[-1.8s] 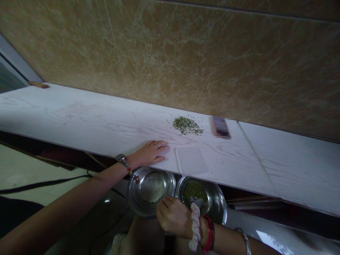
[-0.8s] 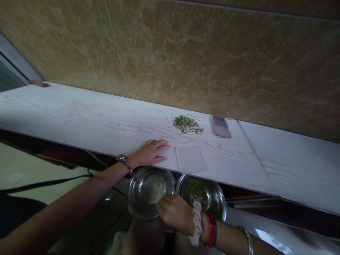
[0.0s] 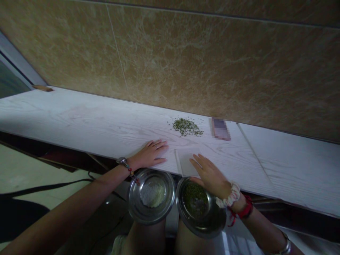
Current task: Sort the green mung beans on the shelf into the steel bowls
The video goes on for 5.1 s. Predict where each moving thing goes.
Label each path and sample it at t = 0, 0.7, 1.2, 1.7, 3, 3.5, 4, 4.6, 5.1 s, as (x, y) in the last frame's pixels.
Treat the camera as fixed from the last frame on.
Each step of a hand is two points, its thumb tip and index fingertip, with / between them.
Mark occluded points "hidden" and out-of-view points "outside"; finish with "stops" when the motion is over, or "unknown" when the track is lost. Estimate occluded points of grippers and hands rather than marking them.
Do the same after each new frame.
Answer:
translucent plastic scraper: (189, 161) (195, 144) (205, 127) (201, 132) (201, 135) (201, 137) (201, 137) (202, 139) (204, 140)
small cluster of green mung beans: hidden hidden hidden (198, 135) (196, 137) (195, 138) (196, 138) (197, 140) (197, 141)
left hand: (165, 160)/(168, 148) (167, 141)/(165, 135) (163, 140)/(165, 135) stops
right hand: (191, 176)/(187, 161) (206, 148)/(199, 144) (211, 128)/(207, 127) (209, 134)/(204, 131) (209, 137)/(204, 135) (209, 138)/(204, 137) (209, 138)/(204, 137) (210, 140)/(205, 138) (212, 140)/(207, 139)

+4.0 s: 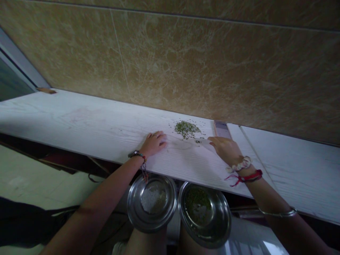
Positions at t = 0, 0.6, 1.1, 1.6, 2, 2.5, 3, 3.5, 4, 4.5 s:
translucent plastic scraper: (203, 141) (205, 142) (206, 143) (208, 145) (207, 146) (208, 149) (211, 152) (209, 153) (207, 149) (206, 145)
small cluster of green mung beans: (198, 142) (199, 144) (199, 145) (200, 146) (200, 148) (201, 151) stops
right hand: (212, 142)/(206, 141) (213, 144)/(207, 142) (214, 144)/(209, 143) (217, 145)/(212, 144) (216, 146)/(210, 145) (217, 149)/(212, 147) (220, 151)/(214, 150) (218, 152)/(212, 151) (217, 149)/(211, 149) (215, 146)/(209, 145)

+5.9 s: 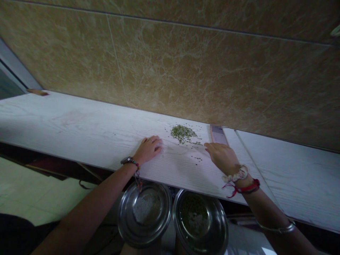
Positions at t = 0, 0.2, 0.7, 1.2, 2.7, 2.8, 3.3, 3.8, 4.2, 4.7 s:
translucent plastic scraper: (199, 147) (199, 149) (199, 150) (199, 153) (205, 154) (204, 156) (200, 160) (202, 166) (208, 161) (203, 164)
small cluster of green mung beans: (198, 159) (198, 159) (198, 159) (197, 157) (197, 161) (197, 161) (198, 166) (197, 169) (198, 168) (197, 173)
left hand: (159, 147)/(161, 143) (159, 147)/(162, 142) (159, 147)/(161, 142) (159, 147)/(161, 142) (164, 158)/(171, 151) stops
right hand: (208, 149)/(204, 150) (208, 151)/(204, 151) (208, 152)/(204, 152) (208, 155)/(202, 154) (214, 155)/(207, 154) (213, 157)/(206, 156) (211, 160)/(204, 160) (214, 163)/(206, 165) (218, 162)/(212, 161) (213, 165)/(208, 164)

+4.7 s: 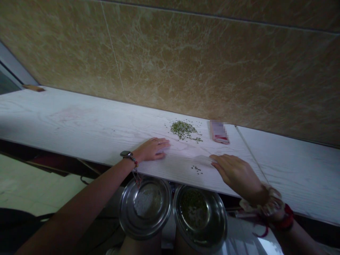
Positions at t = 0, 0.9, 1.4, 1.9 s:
translucent plastic scraper: (204, 160) (200, 169) (206, 169) (204, 177)
small cluster of green mung beans: (197, 169) (195, 176) (198, 177) (199, 179)
right hand: (213, 161)/(208, 160) (214, 170)/(205, 172) (220, 168)/(211, 169) (216, 179)/(209, 180)

